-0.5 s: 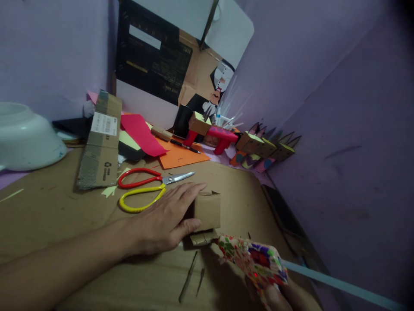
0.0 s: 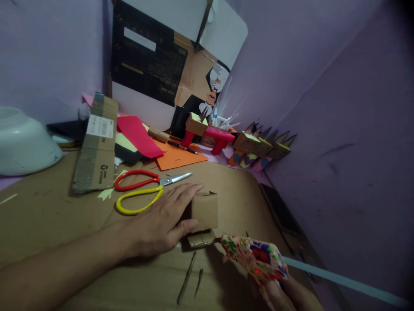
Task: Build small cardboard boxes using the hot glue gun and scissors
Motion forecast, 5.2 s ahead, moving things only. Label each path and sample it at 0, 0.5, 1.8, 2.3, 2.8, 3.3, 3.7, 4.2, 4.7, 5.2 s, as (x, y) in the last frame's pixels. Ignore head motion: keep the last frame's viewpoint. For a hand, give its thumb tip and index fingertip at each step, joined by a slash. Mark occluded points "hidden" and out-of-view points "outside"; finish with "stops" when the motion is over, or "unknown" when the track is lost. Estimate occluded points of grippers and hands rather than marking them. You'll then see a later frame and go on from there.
small brown cardboard box: (203, 216) (204, 215) (202, 199) stops
colorful patterned hot glue gun: hidden (278, 236) (225, 183) stops
left hand: (196, 221)/(202, 187) (195, 219)/(200, 186) (193, 198)/(192, 174) (193, 197)/(191, 177) (194, 220)/(200, 179) (195, 219)/(200, 180) (196, 219)/(200, 182) (196, 216)/(195, 183) stops

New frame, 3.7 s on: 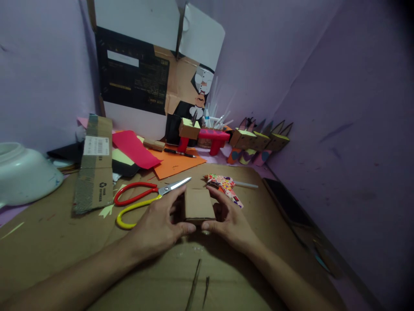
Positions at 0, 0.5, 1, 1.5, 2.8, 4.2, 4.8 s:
small brown cardboard box: (199, 206) (199, 206) (199, 206) (199, 206) (207, 216) (210, 199) (199, 209)
left hand: (196, 226)/(196, 187) (195, 223)/(192, 189) (196, 222)/(192, 189) (196, 221)/(193, 189) (169, 236)/(191, 234) (191, 237)/(211, 214) (193, 221)/(191, 182)
right hand: (197, 224)/(205, 188) (198, 224)/(205, 187) (199, 222)/(204, 190) (199, 221)/(204, 191) (215, 241)/(236, 223) (212, 212)/(214, 181) (213, 216)/(208, 184)

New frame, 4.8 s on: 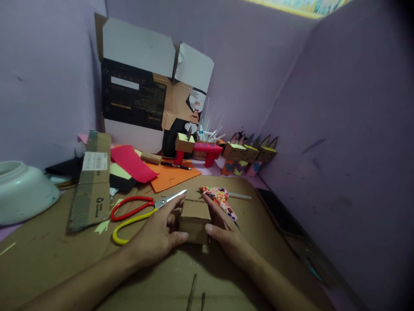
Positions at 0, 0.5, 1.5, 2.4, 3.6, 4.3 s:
left hand: (189, 234)/(186, 195) (189, 233)/(185, 195) (191, 221)/(190, 197) (192, 224)/(191, 200) (187, 222)/(194, 204) (187, 215)/(193, 202)
right hand: (207, 228)/(203, 196) (211, 224)/(212, 224) (200, 231)/(200, 234) (202, 235)/(205, 248) (197, 242)/(198, 253) (200, 246)/(195, 242)

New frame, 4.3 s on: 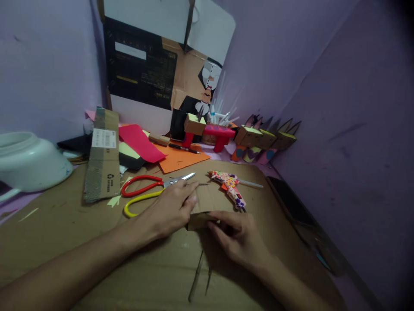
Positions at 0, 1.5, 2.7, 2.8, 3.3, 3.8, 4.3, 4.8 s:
small brown cardboard box: (203, 206) (206, 201) (207, 211) (207, 211) (205, 226) (204, 200) (197, 203) (202, 205)
left hand: (197, 196)/(202, 184) (205, 216)/(204, 177) (204, 229)/(203, 189) (204, 230)/(204, 189) (193, 240)/(214, 188) (196, 210)/(199, 176) (179, 214)/(195, 191) (191, 223)/(200, 192)
right hand: (209, 225)/(203, 222) (206, 218)/(209, 189) (207, 234)/(213, 192) (208, 234)/(213, 192) (230, 237)/(215, 184) (192, 224)/(218, 181) (207, 213)/(204, 202) (210, 216)/(213, 210)

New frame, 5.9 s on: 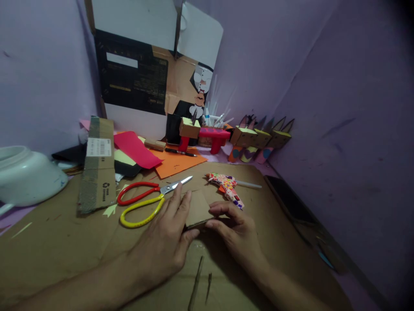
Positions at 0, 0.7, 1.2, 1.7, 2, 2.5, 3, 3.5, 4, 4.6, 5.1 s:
small brown cardboard box: (197, 211) (198, 210) (198, 211) (198, 211) (200, 211) (202, 208) (207, 205) (209, 205) (207, 213) (209, 213) (203, 215)
left hand: (192, 227)/(192, 194) (188, 225)/(194, 193) (187, 225)/(194, 193) (186, 226)/(198, 200) (187, 227)/(200, 201) (188, 225)/(203, 198) (195, 215)/(194, 183) (191, 220)/(197, 193) (195, 204)/(188, 205) (196, 229)/(206, 202) (187, 233)/(203, 207)
right hand: (207, 220)/(211, 214) (206, 220)/(214, 216) (203, 219)/(218, 221) (203, 223)/(208, 206) (205, 224)/(211, 211) (206, 233)/(209, 180) (210, 219)/(210, 193) (212, 215)/(215, 193) (204, 231)/(207, 205) (206, 236)/(208, 210) (201, 237)/(204, 216)

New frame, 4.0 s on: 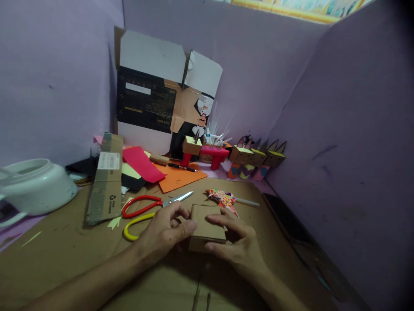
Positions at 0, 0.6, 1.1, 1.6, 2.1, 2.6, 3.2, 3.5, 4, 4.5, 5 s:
small brown cardboard box: (207, 227) (210, 228) (203, 230) (204, 228) (205, 225) (208, 225) (210, 242) (210, 240) (210, 235) (209, 235) (207, 229)
left hand: (197, 218)/(190, 220) (197, 243)/(207, 217) (188, 247)/(204, 222) (191, 246)/(201, 221) (195, 243)/(205, 220) (198, 240)/(210, 224) (189, 251)/(215, 246) (190, 249)/(216, 243) (187, 248)/(208, 235) (186, 247)/(206, 235) (183, 240)/(195, 209)
right hand: (204, 246)/(207, 220) (206, 250)/(209, 225) (201, 252)/(204, 231) (204, 247)/(204, 234) (208, 246)/(208, 232) (209, 244)/(210, 233) (216, 258)/(235, 226) (215, 258)/(233, 221) (215, 262)/(227, 213) (221, 259)/(226, 215) (213, 250)/(222, 211)

